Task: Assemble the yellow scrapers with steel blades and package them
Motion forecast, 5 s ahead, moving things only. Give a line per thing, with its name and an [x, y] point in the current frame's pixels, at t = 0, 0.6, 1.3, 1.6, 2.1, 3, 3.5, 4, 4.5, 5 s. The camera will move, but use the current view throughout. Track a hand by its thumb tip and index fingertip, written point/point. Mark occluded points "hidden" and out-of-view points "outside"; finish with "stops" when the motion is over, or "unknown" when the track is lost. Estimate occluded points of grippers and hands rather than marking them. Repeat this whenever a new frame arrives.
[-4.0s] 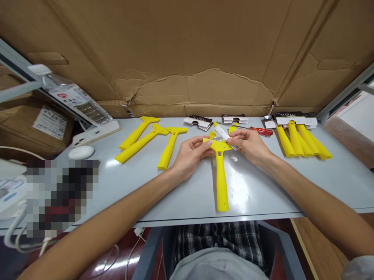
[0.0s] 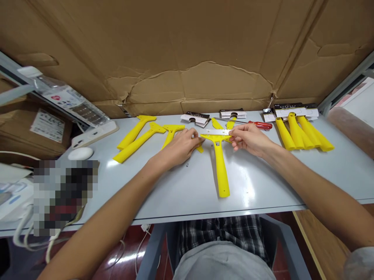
yellow scraper handle: [220, 163] [220, 163] [218, 168] [220, 168] [220, 167] [221, 170] stops
yellow blade clamp plate: [199, 148] [192, 148] [205, 133] [211, 138] [212, 138] [215, 138] [214, 138] [214, 141] [214, 142] [210, 147]
left hand: [198, 144]/[202, 144] [192, 148]/[199, 146] [200, 128]/[198, 129] [207, 136]/[202, 134] [207, 136]/[206, 134] [212, 140]/[208, 141] [210, 141]/[211, 137] [211, 143]/[211, 141] [211, 142]/[208, 142] [211, 147]/[214, 145]
right hand: [228, 134]/[230, 137] [228, 134]/[230, 136] [225, 137]/[228, 139] [225, 137]/[229, 139] [225, 136]/[228, 139] [223, 137]/[225, 140] stops

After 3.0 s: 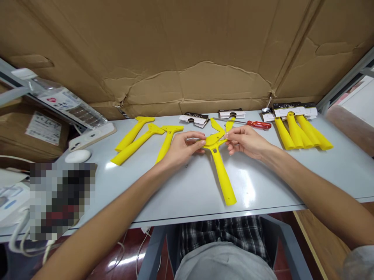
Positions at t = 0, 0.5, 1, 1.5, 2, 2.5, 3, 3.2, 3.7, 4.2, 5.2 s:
yellow scraper handle: [221, 170] [222, 171] [224, 172] [224, 172] [223, 172] [223, 173] [225, 173] [224, 172] [223, 171] [226, 174] [230, 172]
yellow blade clamp plate: [214, 138] [214, 139] [213, 141] [213, 142] [210, 148] [211, 143] [211, 144] [210, 143] [211, 141] [211, 144] [215, 145]
left hand: [211, 141]/[207, 141] [209, 142]/[210, 138] [211, 143]/[210, 141] [210, 142]/[207, 142] [210, 147]/[213, 146] [209, 150]/[216, 145] [211, 155]/[214, 148] [212, 157]/[214, 147] [211, 150]/[210, 147] [212, 150]/[212, 145] [211, 156]/[219, 147]

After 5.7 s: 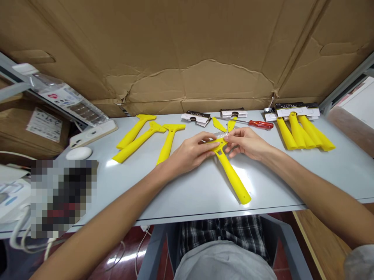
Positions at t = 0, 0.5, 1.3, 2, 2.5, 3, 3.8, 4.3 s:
yellow scraper handle: [230, 170] [230, 162] [227, 163] [227, 164] [226, 165] [229, 165] [227, 168] [229, 165]
yellow blade clamp plate: [217, 144] [217, 136] [216, 134] [215, 137] [217, 138] [218, 139] [216, 140] [219, 138]
left hand: [214, 152]/[221, 144] [209, 135]/[210, 139] [205, 129]/[208, 134] [207, 133]/[206, 130] [208, 134]/[207, 131] [209, 139]/[207, 133] [209, 141]/[207, 144] [197, 155]/[196, 152]
right hand: [222, 138]/[225, 140] [226, 130]/[227, 133] [226, 129]/[228, 132] [225, 132]/[228, 127] [225, 132]/[228, 130] [225, 134]/[227, 130] [225, 136]/[224, 134] [229, 135]/[228, 132]

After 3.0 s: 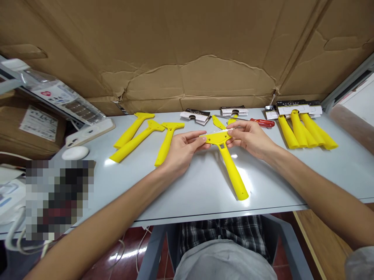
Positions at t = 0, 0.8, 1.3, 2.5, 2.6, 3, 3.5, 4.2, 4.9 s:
yellow scraper handle: [230, 165] [227, 167] [229, 164] [229, 165] [229, 166] [228, 166] [209, 161] [204, 148] [190, 154]
steel scraper blade: [217, 131] [215, 134] [219, 131] [218, 131] [218, 131] [218, 131] [220, 127] [219, 127] [209, 116]
yellow blade clamp plate: [217, 138] [216, 139] [219, 136] [218, 137] [219, 137] [218, 138] [218, 133] [217, 132] [208, 123]
left hand: [208, 137]/[207, 132] [209, 140]/[207, 143] [196, 155]/[195, 151] [203, 133]/[204, 134] [207, 138]/[209, 139] [208, 138]/[212, 133] [218, 159]/[212, 124] [210, 147]/[212, 128] [209, 145]/[201, 140]
right hand: [225, 132]/[227, 129] [225, 135]/[225, 132] [229, 133]/[228, 131] [227, 133]/[228, 130] [226, 134]/[227, 131] [226, 135]/[226, 132] [225, 134]/[229, 130] [222, 141]/[218, 127] [223, 144]/[219, 144]

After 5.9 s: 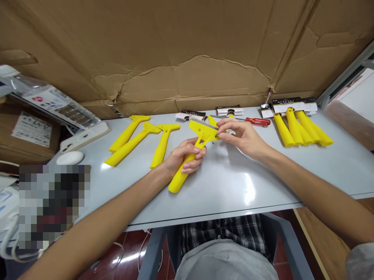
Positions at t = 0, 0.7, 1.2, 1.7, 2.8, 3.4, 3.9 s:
steel scraper blade: [204, 124] [205, 125] [206, 126] [206, 126] [194, 117] [194, 118] [197, 121]
yellow blade clamp plate: [203, 131] [204, 132] [205, 132] [205, 133] [194, 125] [195, 125] [197, 128]
red-handled screwdriver: [252, 121] [252, 121] [252, 121] [252, 121] [261, 106] [261, 116] [263, 119]
small steel screw: [216, 135] [214, 138] [213, 136] [213, 137] [204, 127] [205, 128] [206, 131]
left hand: [202, 151]/[198, 151] [203, 151]/[197, 156] [205, 151]/[198, 156] [206, 150]/[198, 155] [195, 139]/[190, 141] [197, 141]/[190, 142] [201, 142]/[194, 144]
right hand: [217, 137]/[216, 135] [216, 140]/[215, 139] [216, 139]/[217, 140] [214, 138]/[222, 133] [263, 109]/[267, 106] [265, 119]/[270, 115] [269, 121]/[266, 114]

